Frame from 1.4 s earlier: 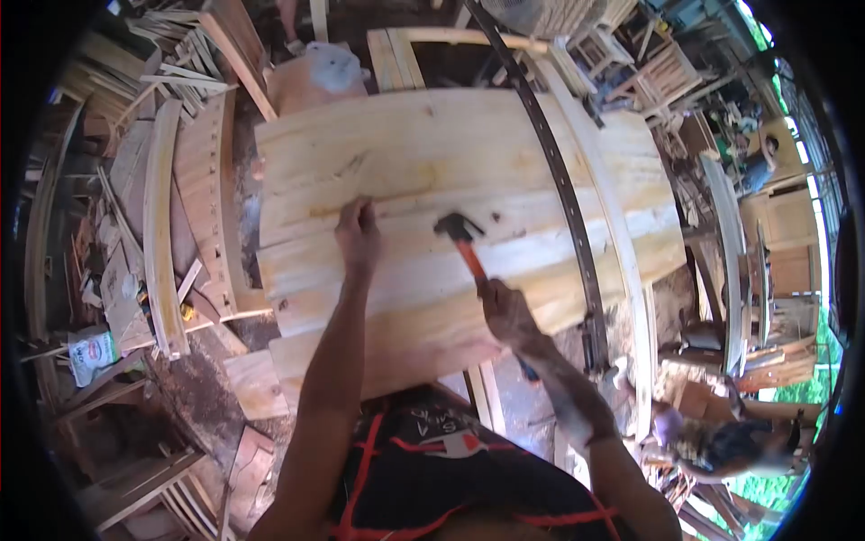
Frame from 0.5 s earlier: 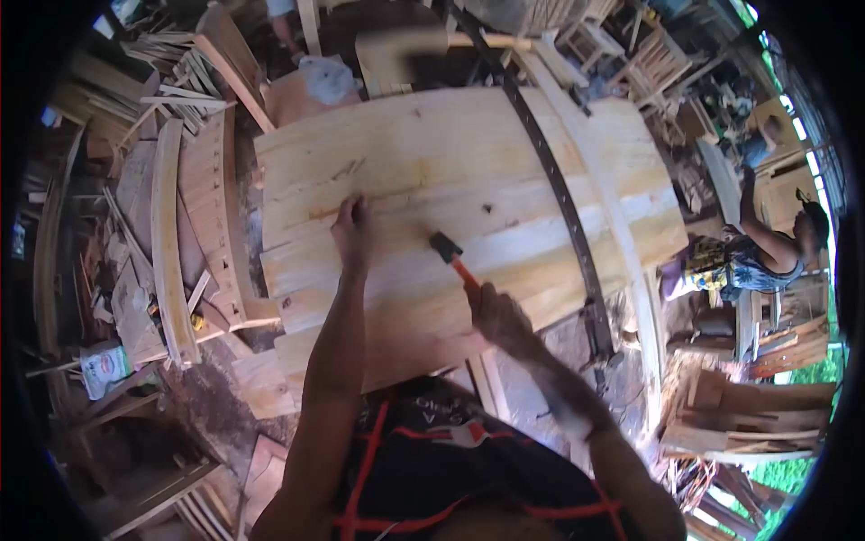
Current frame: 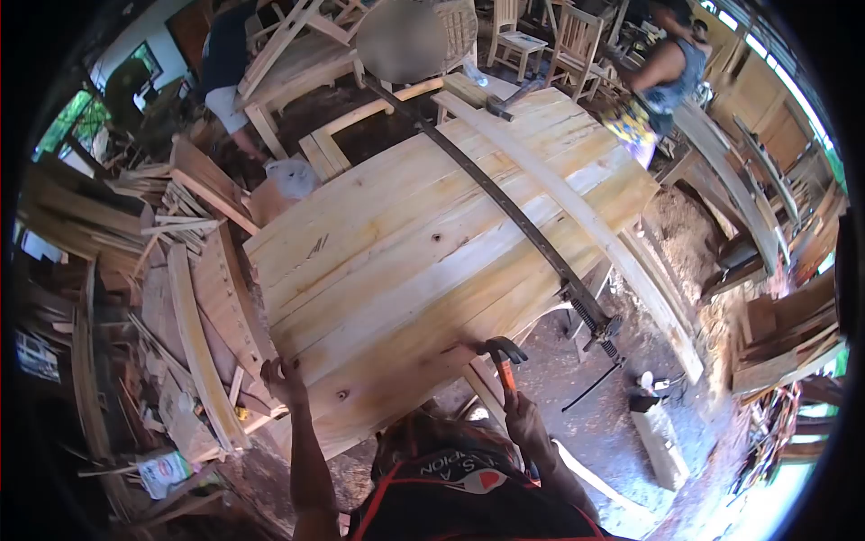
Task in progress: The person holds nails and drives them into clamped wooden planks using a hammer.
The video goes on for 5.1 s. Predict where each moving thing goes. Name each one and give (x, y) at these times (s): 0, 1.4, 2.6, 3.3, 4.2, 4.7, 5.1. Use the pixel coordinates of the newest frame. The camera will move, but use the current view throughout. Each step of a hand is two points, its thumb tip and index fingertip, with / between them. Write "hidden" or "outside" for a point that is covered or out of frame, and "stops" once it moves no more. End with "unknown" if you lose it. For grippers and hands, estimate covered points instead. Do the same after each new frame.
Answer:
claw hammer with orange and black handle: (510, 385) (451, 400) (456, 399) (362, 300) (360, 305) (364, 303) (344, 297)
left hand: (284, 358)/(283, 353) (242, 382)/(246, 383) (372, 257)/(375, 257) (370, 261)/(375, 258) (369, 259)/(375, 257) (336, 277)/(335, 253) (337, 279)/(334, 252)
right hand: (506, 401)/(508, 390) (446, 385)/(442, 406) (454, 400)/(432, 413) (357, 308)/(345, 316) (354, 308)/(353, 314) (364, 303)/(351, 311) (348, 291)/(335, 303)

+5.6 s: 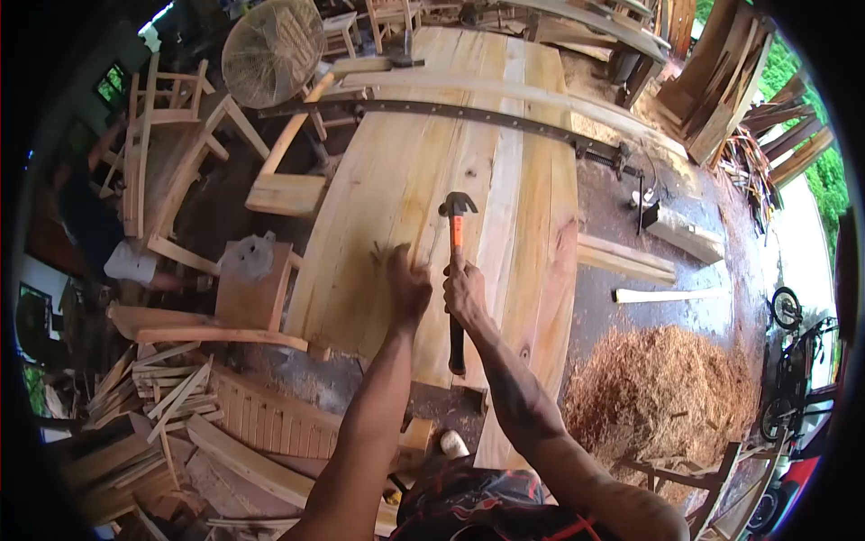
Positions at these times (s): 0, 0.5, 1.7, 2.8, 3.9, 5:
claw hammer with orange and black handle: (457, 257) (455, 255) (466, 266) (549, 329) stops
left hand: (427, 265)/(408, 244) (424, 262)/(406, 241) (416, 265)/(403, 246) (379, 266)/(375, 263) stops
right hand: (460, 251)/(450, 278) (461, 247)/(447, 278) (466, 251)/(470, 284) (555, 318)/(540, 355) (549, 321)/(533, 351) (546, 324)/(536, 349)

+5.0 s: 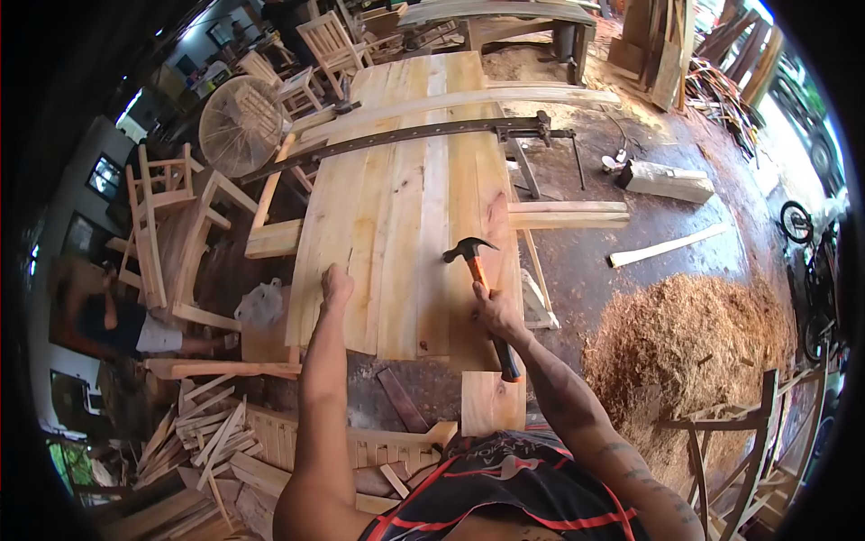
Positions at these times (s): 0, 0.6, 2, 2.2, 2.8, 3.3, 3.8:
claw hammer with orange and black handle: (484, 291) (484, 292) (479, 295) (481, 295) (482, 297) (482, 299) (441, 387)
left hand: (345, 276)/(343, 274) (325, 253)/(328, 251) (339, 269)/(340, 275) (349, 275)/(344, 283) (345, 343)/(341, 352) (384, 482)/(379, 462) (371, 469)/(380, 477)
right hand: (477, 283)/(482, 310) (476, 285)/(481, 310) (470, 287)/(475, 315) (469, 288)/(479, 314) (469, 289)/(478, 313) (467, 296)/(476, 312) (432, 396)/(424, 389)

